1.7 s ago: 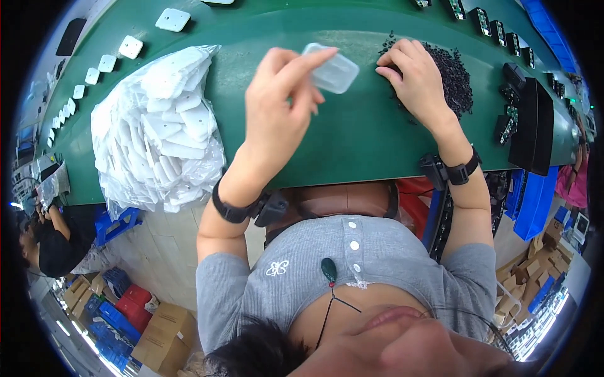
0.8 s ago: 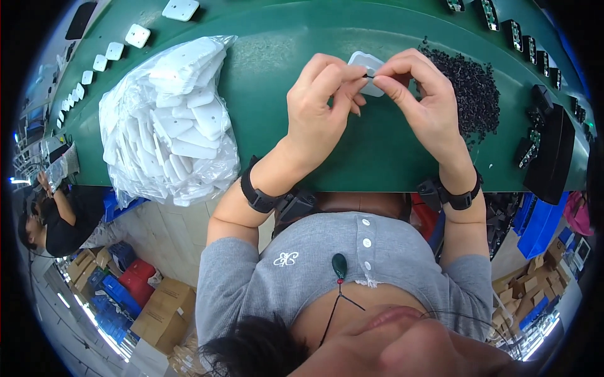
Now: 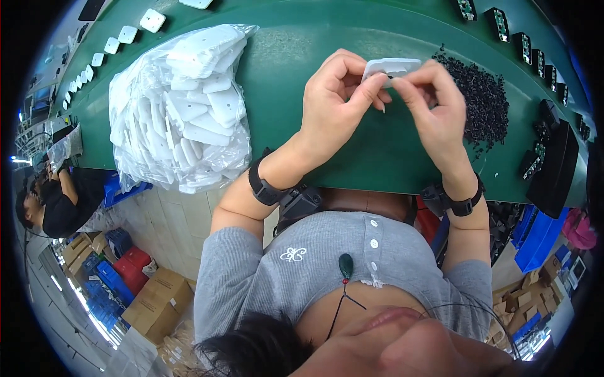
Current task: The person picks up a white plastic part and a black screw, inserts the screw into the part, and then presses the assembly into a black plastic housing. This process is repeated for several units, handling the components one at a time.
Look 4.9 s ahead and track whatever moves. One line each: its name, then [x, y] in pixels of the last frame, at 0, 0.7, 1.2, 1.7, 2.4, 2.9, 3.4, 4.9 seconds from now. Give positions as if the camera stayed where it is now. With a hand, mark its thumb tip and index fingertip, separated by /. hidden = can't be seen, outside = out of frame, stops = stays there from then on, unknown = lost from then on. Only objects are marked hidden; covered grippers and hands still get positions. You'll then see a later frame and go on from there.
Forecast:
white plastic cover: [392, 68] [394, 85] [345, 86] [342, 88] [335, 112] hidden hidden [443, 6]
black plastic housing: [466, 8] [466, 8] outside [400, 94] [375, 101] [343, 98] [346, 96] hidden
small black screw: [390, 76] [363, 78] [347, 79] [349, 76] hidden hidden hidden hidden
left hand: [382, 78]/[375, 79] [389, 86]/[386, 85] [343, 54]/[339, 55] [356, 108]/[339, 72] [342, 95]/[357, 66] [318, 98]/[351, 73] [343, 102]/[353, 71] [208, 87]/[208, 79]
right hand: [396, 83]/[409, 81] [401, 90]/[409, 80] outside [417, 96]/[420, 63] [405, 104]/[401, 82] [375, 101]/[363, 81] [378, 95]/[369, 77] outside

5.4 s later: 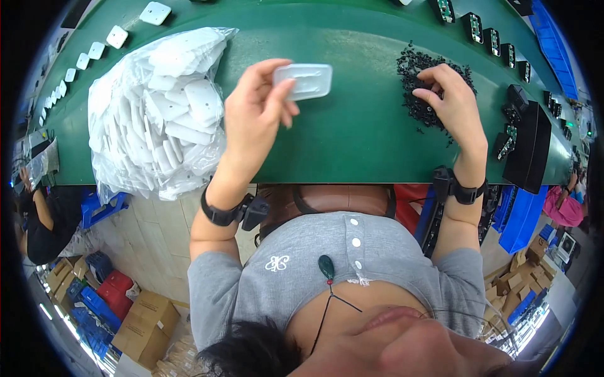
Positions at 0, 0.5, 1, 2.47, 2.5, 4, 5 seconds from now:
white plastic cover: [304, 81] [362, 69] [356, 56] [362, 50] [362, 50] [337, 82] [347, 91]
black plastic housing: [444, 9] [444, 9] [444, 9] [444, 9] [444, 9] outside [383, 119]
small black screw: hidden hidden hidden [358, 61] [358, 62] [335, 78] [348, 87]
left hand: [289, 80]/[288, 64] [350, 68]/[357, 58] [348, 63]/[357, 54] [353, 65]/[353, 60] [354, 65]/[353, 60] [328, 58]/[329, 57] [327, 92]/[344, 69]
right hand: [422, 88]/[428, 76] [423, 82]/[428, 82] [386, 53]/[382, 48] [365, 65]/[370, 66] [363, 65]/[369, 67] outside [396, 130]/[394, 105]

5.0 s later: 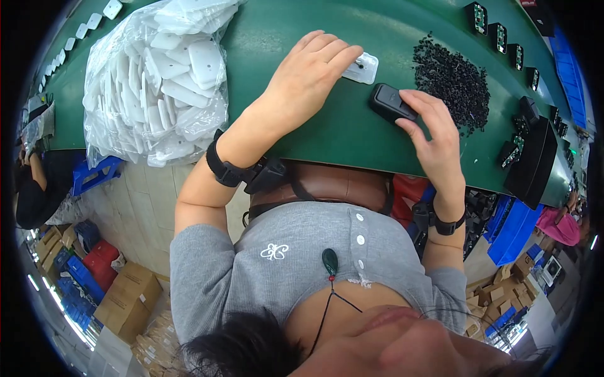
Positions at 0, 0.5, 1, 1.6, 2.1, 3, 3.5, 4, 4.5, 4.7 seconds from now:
white plastic cover: [360, 67] [340, 74] [339, 68] [338, 57] outside outside stops
white plastic cover: hidden hidden hidden hidden hidden hidden [231, 30] [366, 36] [372, 54] [374, 57]
black plastic housing: [394, 104] [350, 63] [351, 61] [357, 43] [379, 17] outside stops
small black screw: hidden hidden hidden hidden hidden hidden hidden [399, 32] [375, 45] [373, 46]
left hand: [336, 69]/[358, 47] [311, 67]/[347, 45] [314, 73]/[349, 50] [349, 80]/[337, 53] [197, 93]/[202, 62] [206, 70]/[213, 46] [218, 31]/[220, 24] [351, 28]/[358, 21] [364, 48]/[367, 45] [363, 49]/[368, 46]
right hand: [405, 118]/[406, 92] [369, 75]/[362, 47] [369, 80]/[361, 52] [369, 59]/[385, 20] outside [445, 100]/[450, 91] [448, 80]/[450, 76] [406, 38]/[405, 32] [380, 48]/[383, 41] [384, 47]/[390, 42]

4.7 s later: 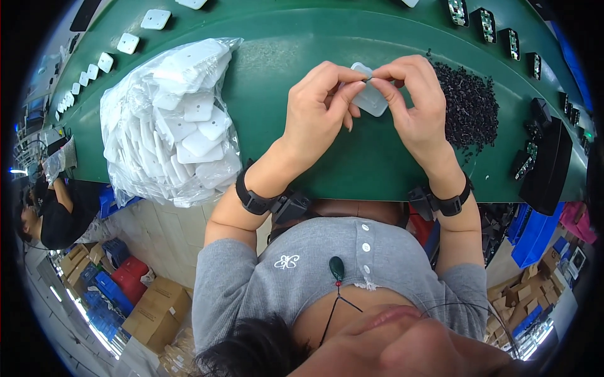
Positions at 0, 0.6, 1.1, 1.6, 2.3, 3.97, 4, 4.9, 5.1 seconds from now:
white plastic cover: [370, 90] [364, 75] [364, 77] [374, 91] [339, 95] hidden hidden [426, 2] outside
black plastic housing: [457, 11] [457, 11] [457, 11] [457, 11] outside [355, 109] [355, 109] hidden hidden
small black screw: [367, 80] [361, 78] hidden hidden [346, 85] hidden hidden hidden hidden
left hand: [357, 84]/[362, 79] [355, 82]/[356, 81] [358, 84]/[355, 83] [363, 90]/[364, 89] [336, 66]/[333, 64] [321, 125]/[346, 100] [323, 127]/[346, 100] [200, 132]/[203, 106] [199, 127]/[201, 100]
right hand: [377, 79]/[383, 74] [372, 87]/[379, 84] [366, 89]/[374, 86] [374, 94]/[382, 85] outside [368, 118]/[360, 94] [367, 119]/[359, 94] outside outside

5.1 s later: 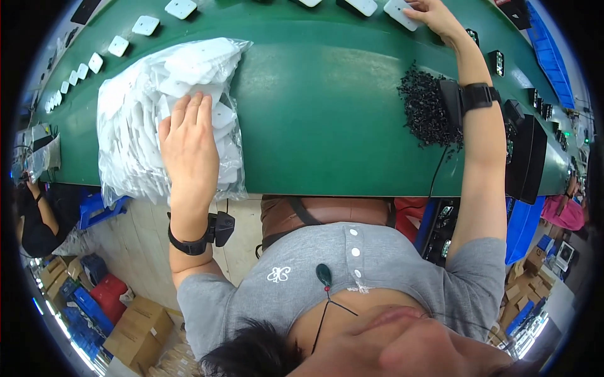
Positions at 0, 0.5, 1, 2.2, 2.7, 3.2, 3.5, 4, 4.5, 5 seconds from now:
white plastic cover: [402, 12] [364, 2] stops
white plastic cover: hidden hidden hidden [356, 99] [360, 90] [365, 79] [361, 80] [360, 86] [360, 87] [339, 104]
black plastic housing: [442, 30] [442, 30] [442, 30] [442, 30] [442, 30] [442, 30] [442, 30] [442, 30] [442, 30] [419, 12]
small black screw: hidden hidden hidden [359, 84] [361, 84] [357, 87] [356, 86] [353, 85] [350, 83] [345, 87]
left hand: [199, 123]/[204, 96] [197, 121]/[210, 93] [216, 109]/[217, 86] [352, 90]/[356, 80] [350, 90]/[350, 71] [353, 91]/[355, 89] [348, 87]/[347, 87] [347, 88]/[349, 85] [334, 75]/[337, 66] [346, 94]/[333, 76]
right hand: [406, 9]/[403, 0] [434, 47]/[437, 33] [431, 107]/[434, 99] [367, 87]/[365, 83] [368, 93]/[373, 92] [364, 92]/[369, 94] [362, 93]/[372, 89] [358, 95]/[375, 79] [357, 87]/[367, 79] [408, 14]/outside

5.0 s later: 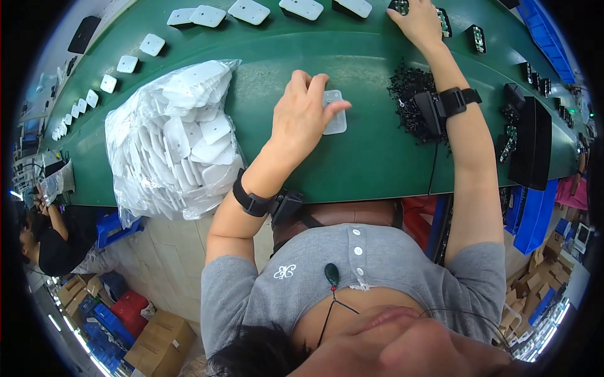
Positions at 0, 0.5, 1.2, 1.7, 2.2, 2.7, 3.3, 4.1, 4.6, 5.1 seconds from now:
white plastic cover: [333, 112] [335, 100] hidden hidden [334, 93] [358, 61] [390, 7] [381, 9] stops
white plastic cover: hidden hidden hidden hidden hidden hidden hidden [354, 104] [348, 86] [340, 83]
black plastic housing: [400, 8] [369, 149] [324, 114] [328, 111] [315, 86] [344, 42] [376, 9] [369, 11] stops
small black screw: hidden hidden hidden hidden hidden hidden hidden hidden [373, 74] [353, 87]
left hand: [339, 102]/[324, 85] [326, 113]/[327, 87] [288, 125]/[315, 97] [308, 132]/[322, 100] [328, 104]/[319, 103] [286, 123]/[277, 112] [204, 135]/[204, 125] [339, 107]/[346, 96] [344, 90]/[351, 79] [344, 95]/[342, 83]
right hand: [392, 11]/outside [382, 156]/[379, 130] [343, 115]/[330, 92] [347, 118]/[333, 94] [335, 95]/[333, 64] [363, 57]/[358, 31] outside [409, 96]/[416, 95] [379, 72]/[376, 75] [358, 87]/[353, 93]

